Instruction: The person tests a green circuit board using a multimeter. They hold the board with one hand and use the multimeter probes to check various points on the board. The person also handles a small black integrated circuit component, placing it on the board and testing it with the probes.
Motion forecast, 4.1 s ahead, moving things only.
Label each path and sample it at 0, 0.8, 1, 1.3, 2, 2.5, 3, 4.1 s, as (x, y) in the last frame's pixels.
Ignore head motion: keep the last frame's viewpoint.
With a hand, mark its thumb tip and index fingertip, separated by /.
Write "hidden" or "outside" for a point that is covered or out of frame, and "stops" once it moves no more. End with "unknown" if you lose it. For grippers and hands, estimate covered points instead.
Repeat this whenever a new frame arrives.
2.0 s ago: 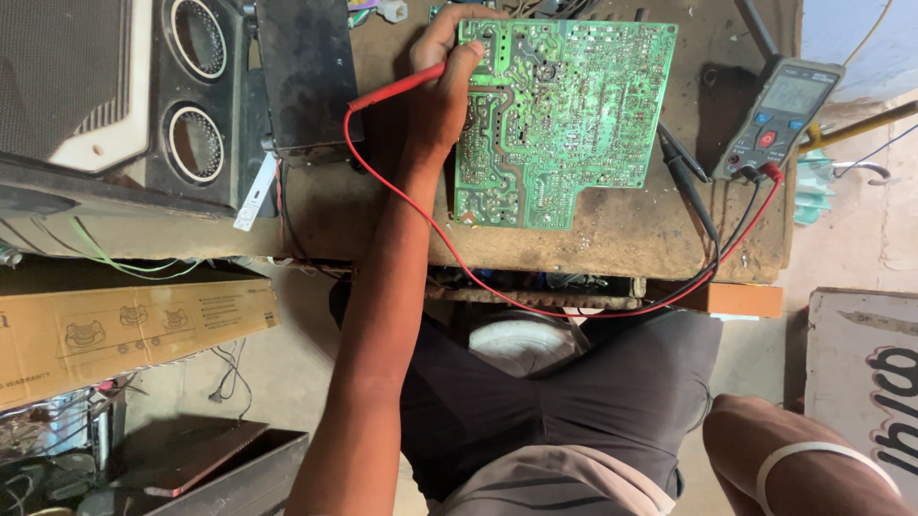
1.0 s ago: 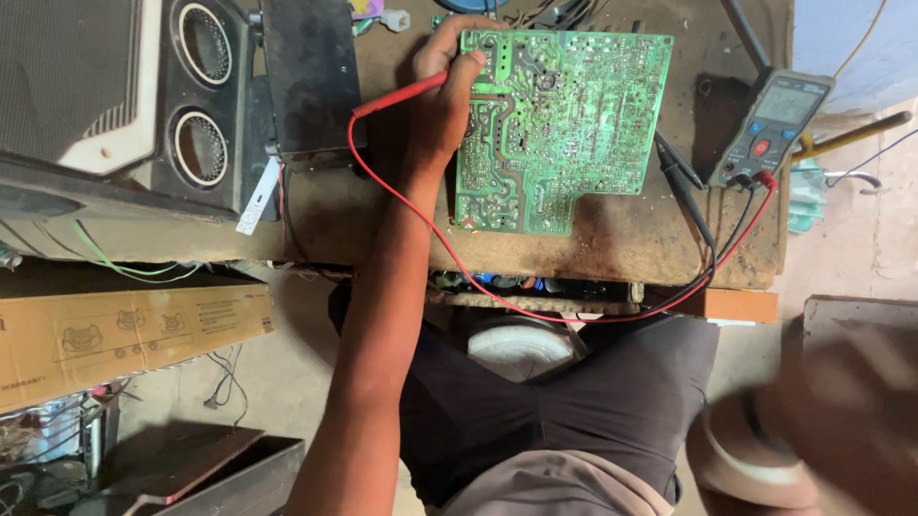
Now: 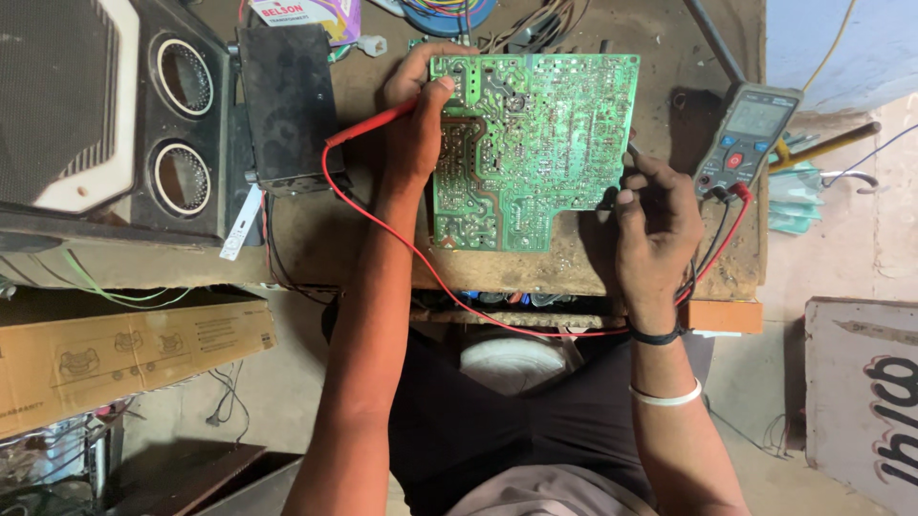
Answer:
green circuit board: (528, 148) (524, 148) (525, 147) (529, 155) (527, 145) (520, 142) (514, 134) (527, 143)
red multimeter probe: (372, 123) (370, 124) (371, 125) (376, 131) (371, 125) (366, 121) (345, 103) (365, 110)
small black integrated circuit: hidden (681, 217) (680, 221) (675, 216) (612, 294) (569, 349) hidden hidden
left hand: (445, 81)/(465, 56) (440, 87)/(462, 60) (442, 91)/(461, 63) (451, 90)/(465, 66) (441, 82)/(463, 57) (436, 80)/(458, 57) (419, 73)/(436, 50) (439, 84)/(459, 65)
right hand: (625, 193)/(642, 164) (672, 222)/(706, 212) (674, 228)/(702, 220) (673, 221)/(698, 213) (643, 209)/(646, 205) (548, 330)/(548, 327) (544, 405)/(536, 394) (490, 430)/(518, 407)

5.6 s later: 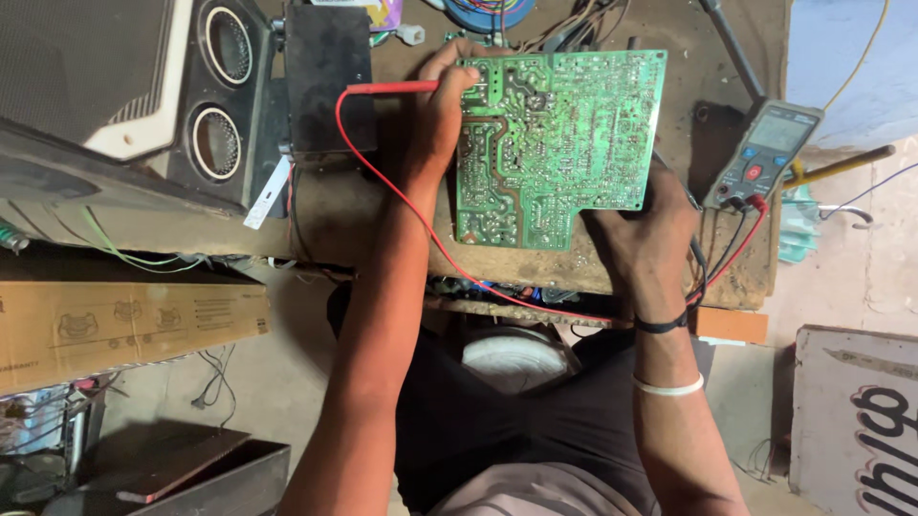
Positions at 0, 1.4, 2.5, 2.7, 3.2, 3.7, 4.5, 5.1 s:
green circuit board: (552, 145) (549, 155) (544, 150) (543, 151) (543, 150) (535, 151) (521, 154) (540, 151)
red multimeter probe: (394, 87) (400, 109) (394, 108) (394, 109) (393, 109) (388, 110) (381, 110) (393, 107)
small black integrated circuit: hidden (656, 190) (640, 187) (644, 188) (655, 183) (669, 195) (674, 205) (670, 205)
left hand: (469, 74)/(493, 65) (476, 83)/(485, 64) (471, 82)/(480, 63) (471, 84)/(480, 63) (471, 83)/(481, 62) (466, 84)/(475, 64) (458, 83)/(465, 63) (469, 81)/(481, 62)
right hand: (596, 191)/(630, 171) (652, 196)/(671, 191) (640, 193)/(655, 187) (640, 194)/(655, 188) (655, 190)/(674, 179) (663, 196)/(678, 183) (662, 206)/(673, 189) (653, 209)/(682, 187)

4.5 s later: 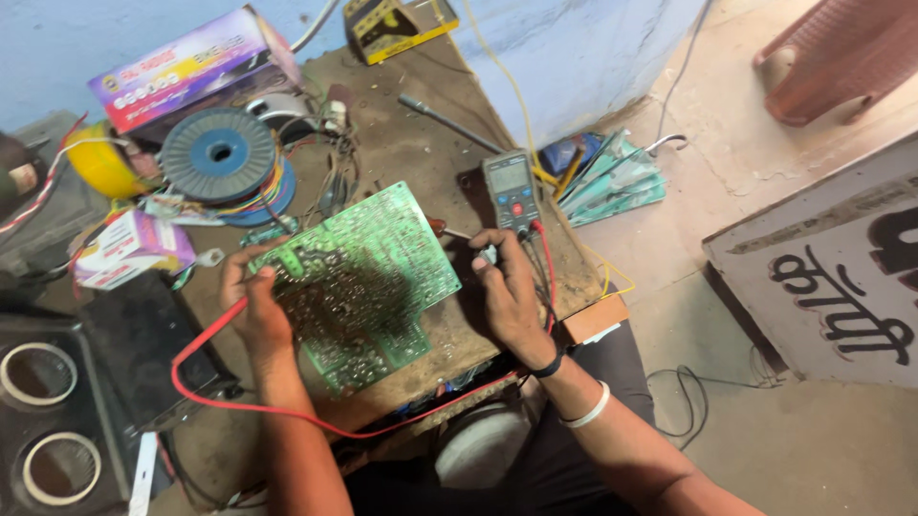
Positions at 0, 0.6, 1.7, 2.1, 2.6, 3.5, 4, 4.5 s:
green circuit board: (359, 284) (368, 275) (373, 270) (375, 269) (375, 266) (377, 264) (371, 270) (359, 283)
red multimeter probe: (211, 331) (219, 322) (222, 318) (223, 315) (226, 311) (225, 310) (222, 315) (210, 330)
small black integrated circuit: (488, 255) (484, 257) (488, 257) (490, 258) (489, 252) (484, 252) (451, 277) (431, 352)
left hand: (266, 269)/(266, 249) (272, 264)/(276, 243) (275, 260)/(278, 239) (275, 258)/(278, 237) (276, 255)/(279, 235) (275, 251)/(280, 235) (274, 256)/(279, 235) (266, 268)/(268, 246)
right hand: (480, 262)/(479, 245) (476, 267)/(482, 241) (479, 260)/(487, 246) (473, 257)/(491, 246) (472, 262)/(491, 239) (462, 253)/(485, 240) (446, 282)/(449, 266) (422, 361)/(421, 348)

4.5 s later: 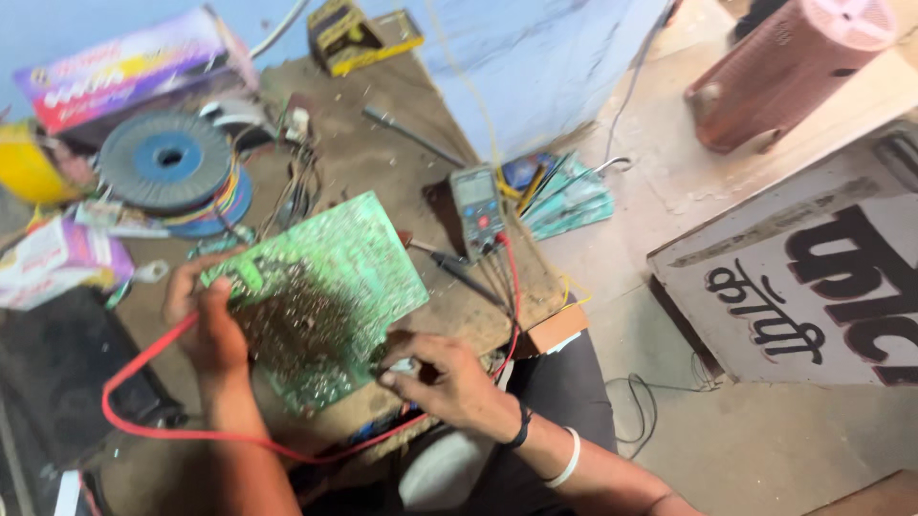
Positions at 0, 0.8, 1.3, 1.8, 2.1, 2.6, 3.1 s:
green circuit board: (321, 298) (342, 279) (364, 263) (360, 263) (317, 294) (313, 297) (343, 276)
red multimeter probe: (152, 351) (171, 328) (187, 310) (182, 313) (136, 348) (134, 348) (164, 328)
small black integrated circuit: (399, 367) (403, 319) (401, 304) (361, 353) (355, 369) (378, 353) (404, 341)
left hand: (219, 283)/(222, 259) (233, 261)/(237, 246) (249, 251)/(260, 261) (245, 263)/(250, 258) (218, 286)/(225, 264) (212, 289)/(220, 265) (224, 265)/(234, 254)
right hand: (389, 376)/(388, 362) (404, 332)/(413, 302) (403, 313)/(406, 291) (381, 363)/(362, 344) (355, 384)/(346, 356) (386, 362)/(372, 337) (408, 349)/(409, 317)

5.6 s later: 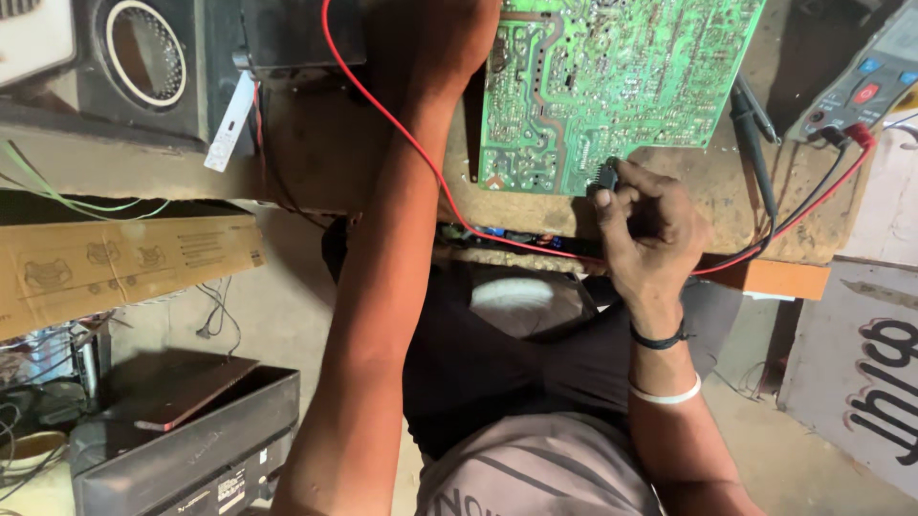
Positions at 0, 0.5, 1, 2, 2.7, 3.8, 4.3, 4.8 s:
green circuit board: hidden (621, 59) (624, 56) (629, 47) (626, 52) (602, 62) (611, 63) (613, 60)
small black integrated circuit: (605, 178) (602, 189) (550, 172) (557, 161) (542, 218) (646, 70) (646, 81) (648, 88)
right hand: (610, 190)/(631, 167) (602, 201)/(628, 177) (550, 190)/(570, 171) (553, 178)/(577, 148) (550, 231)/(559, 208) (645, 100)/(694, 55) (633, 105)/(676, 55) (636, 112)/(673, 60)

